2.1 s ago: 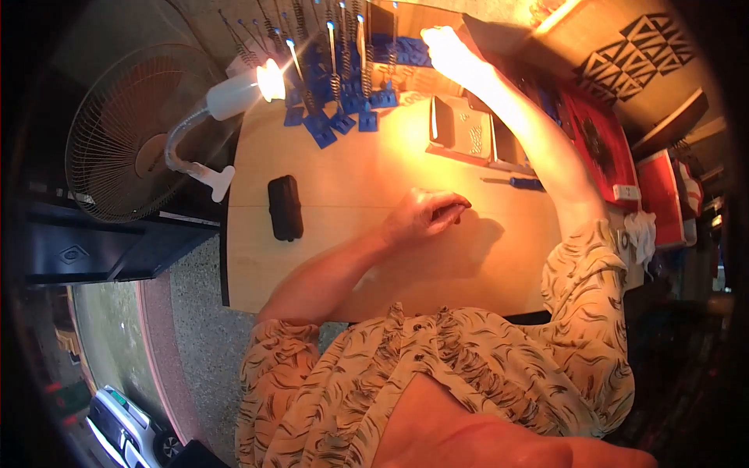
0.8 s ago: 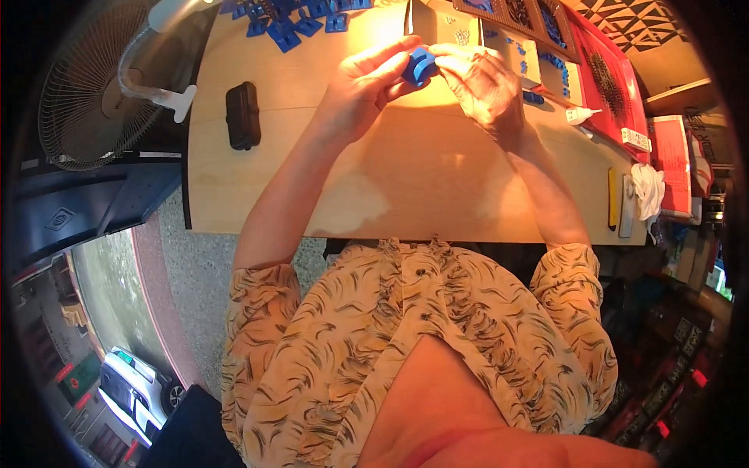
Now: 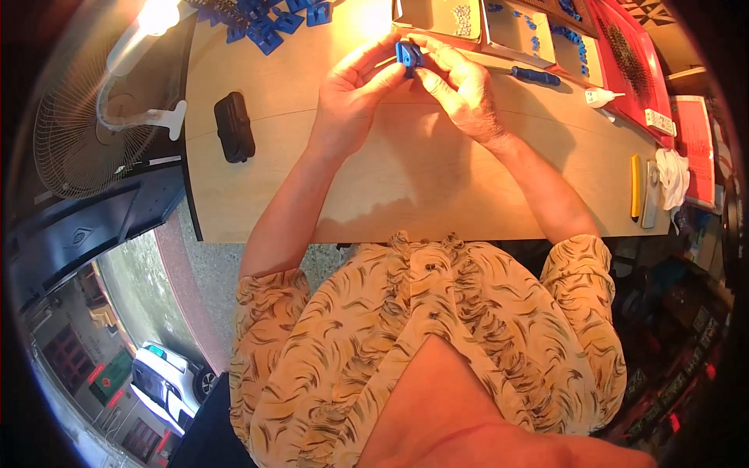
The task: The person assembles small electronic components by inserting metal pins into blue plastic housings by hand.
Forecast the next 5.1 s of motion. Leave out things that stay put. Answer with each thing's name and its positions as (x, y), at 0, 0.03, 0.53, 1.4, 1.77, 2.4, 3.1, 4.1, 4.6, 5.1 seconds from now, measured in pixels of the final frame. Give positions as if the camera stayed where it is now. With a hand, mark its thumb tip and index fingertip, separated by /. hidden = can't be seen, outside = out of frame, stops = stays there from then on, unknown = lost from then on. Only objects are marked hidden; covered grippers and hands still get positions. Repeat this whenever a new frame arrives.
blue square plastic housing base: (408, 57) (408, 57) (402, 75) (399, 81) (393, 83) (397, 83) (394, 87) (394, 88) (388, 76) (379, 61)
left hand: (397, 66)/(397, 35) (397, 66)/(398, 35) (399, 78)/(394, 65) unknown
right hand: (418, 71)/(413, 39) (419, 71)/(412, 39) (413, 91)/(405, 59) (421, 90)/(414, 73) (414, 86)/(405, 68) (419, 82)/(411, 68) (415, 94)/(406, 78) (403, 107)/(402, 71) (398, 89)/(395, 57) (399, 92)/(400, 59)

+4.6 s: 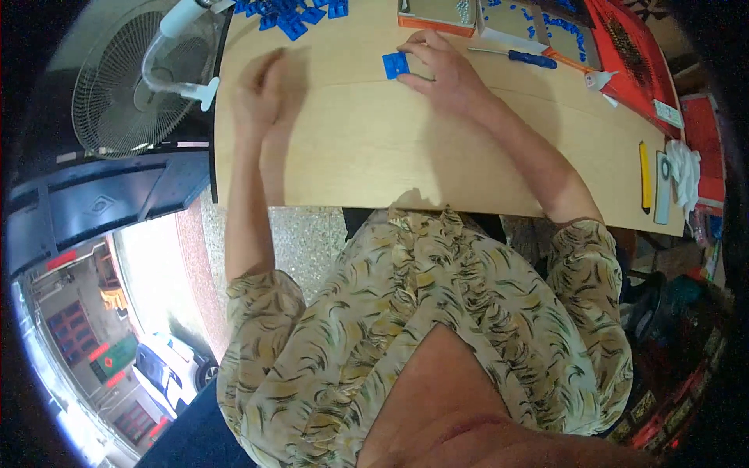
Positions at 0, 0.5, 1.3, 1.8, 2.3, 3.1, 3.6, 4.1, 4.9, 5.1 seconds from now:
blue square plastic housing base: (396, 66) (387, 52) (347, 44) (382, 78) (379, 72) stops
blue square plate with round hole: hidden hidden hidden hidden outside (360, 25) (344, 25) (335, 23) (339, 24) (341, 25)
small white glue bottle: (599, 80) (599, 80) (599, 80) (599, 80) (599, 80) (599, 80) (599, 80) (601, 83) (580, 40) outside
left hand: (283, 61)/(278, 50) (397, 58)/(374, 45) (352, 35)/(365, 30) (389, 67)/(389, 60) (363, 34)/(355, 26) (356, 34)/(349, 12) (321, 30)/(343, 13) (303, 30)/(330, 5) (309, 29)/(338, 2) (307, 29)/(337, 4)
right hand: (406, 78)/(403, 50) (406, 80)/(407, 52) (422, 68)/(417, 51) outside outside (425, 58)/(431, 50) (618, 67)/(620, 60) (596, 76)/(613, 81) (588, 39)/(585, 19) outside

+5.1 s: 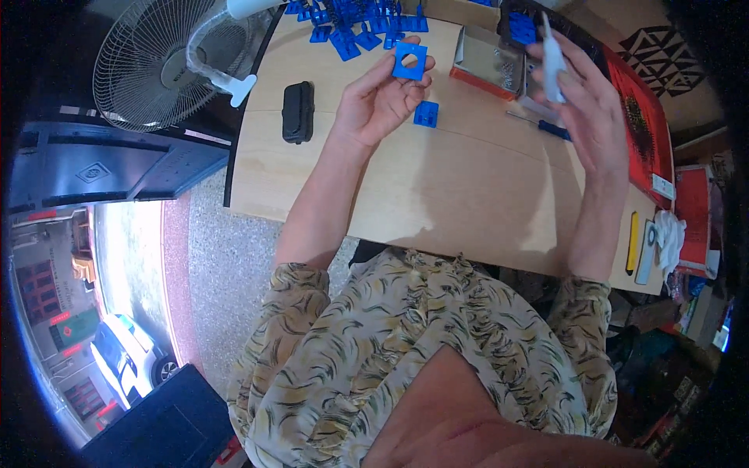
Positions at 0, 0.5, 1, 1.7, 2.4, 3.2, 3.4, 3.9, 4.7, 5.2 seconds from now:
blue square plate with round hole: (410, 61) (408, 50) (441, 65) (441, 104) (415, 71) (424, 62) (415, 62) (407, 64) (442, 75) (454, 81)
small white glue bottle: (552, 64) (468, 74) (453, 102) (465, 84) (514, 62) (527, 134) (540, 142) (571, 146) (589, 139) (593, 157)
left hand: (379, 56)/(411, 39) (386, 55)/(410, 35) (434, 81)/(425, 40) (420, 86)/(436, 92) (380, 67)/(405, 58) (420, 47)/(434, 46) (417, 48)/(429, 48) (403, 46)/(413, 46) (439, 60)/(452, 57) (443, 72)/(455, 62)
right hand: (568, 69)/(548, 37) (463, 63)/(448, 56) (450, 71)/(437, 76) (446, 100)/(446, 102) (519, 73)/(496, 38) (516, 141)/(517, 125) (532, 148)/(532, 132) (558, 144)/(565, 135) (574, 130)/(590, 115) (602, 155)/(619, 147)

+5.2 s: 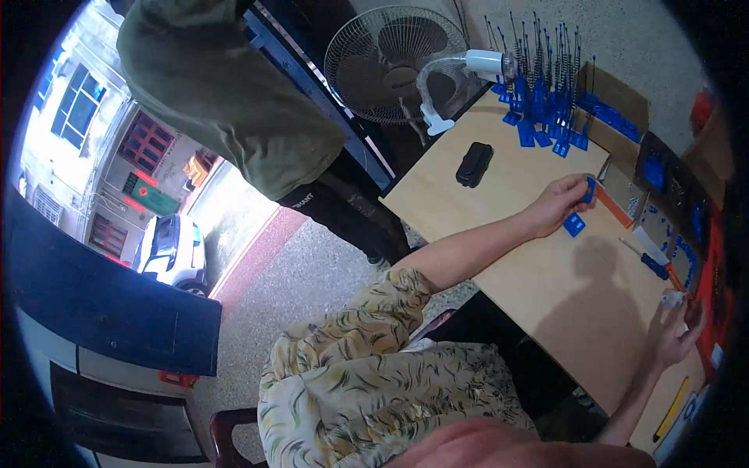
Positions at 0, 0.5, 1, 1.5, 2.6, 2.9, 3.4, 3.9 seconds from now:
blue square plate with round hole: (589, 190) (596, 206) (601, 215) (596, 245) stops
left hand: (583, 182)/(595, 180) (593, 200)/(605, 199) (598, 218)/(604, 212) (594, 226)/(598, 217) (568, 172)/(573, 168) (563, 171)/(570, 169) (562, 171)/(570, 172) (567, 181)/(576, 182)
right hand: (681, 301)/(697, 295) (639, 300)/(639, 293) stops

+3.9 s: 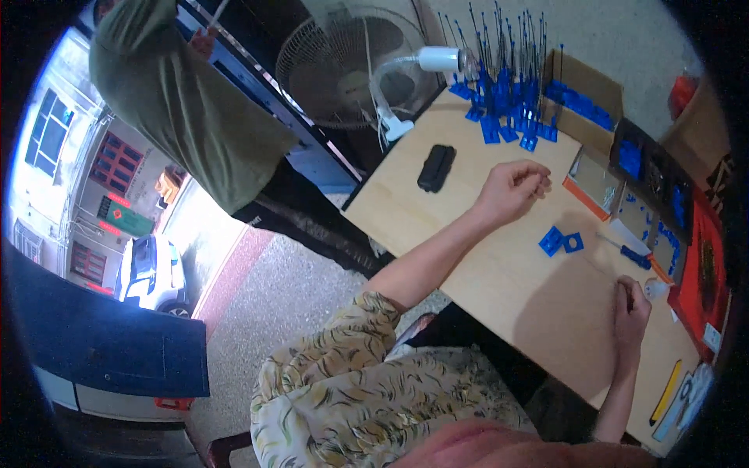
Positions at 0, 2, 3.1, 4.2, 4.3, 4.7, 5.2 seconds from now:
blue square plastic housing base: (552, 241) (552, 241) (552, 241) (550, 250) (557, 255) (585, 271) (586, 271)
black rectangular case: (437, 167) (437, 167) (437, 167) (501, 223) (504, 227) stops
left hand: (537, 176)/(547, 176) (537, 179)/(546, 180) (538, 177)/(544, 178) (501, 248)/(500, 209) (498, 250)/(498, 210) (395, 186)/(389, 171) (361, 147)/(359, 138)
right hand: (623, 287)/(623, 280) (618, 287)/(619, 279) (621, 285)/(622, 281) (543, 258)/(545, 229) (553, 259)/(555, 232) (585, 265)/(584, 243) (585, 264)/(585, 242)

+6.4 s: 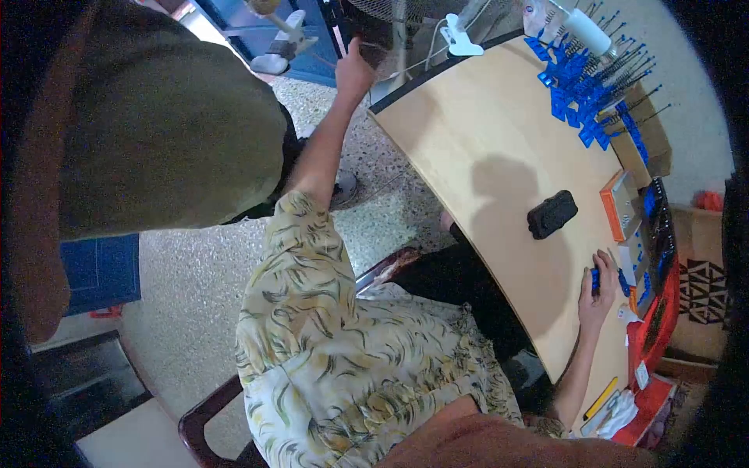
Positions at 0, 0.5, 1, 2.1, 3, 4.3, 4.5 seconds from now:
thin white power cord: (392, 75) (376, 167) (371, 199) (514, 80) (517, 58) (536, 62) (524, 50)
left hand: (367, 58)/(358, 40) (370, 150)/(363, 155) (377, 221)/(366, 229) (428, 8)/(419, 30) (437, 8)/(435, 18) (426, 5)/(426, 17) (434, 11)/(433, 25)
right hand: (589, 271)/(596, 256) (593, 270)/(599, 255) (596, 265)/(603, 251) (587, 270)/(596, 254) (588, 272)/(596, 258) (591, 271)/(601, 255) (586, 253)/(603, 231)

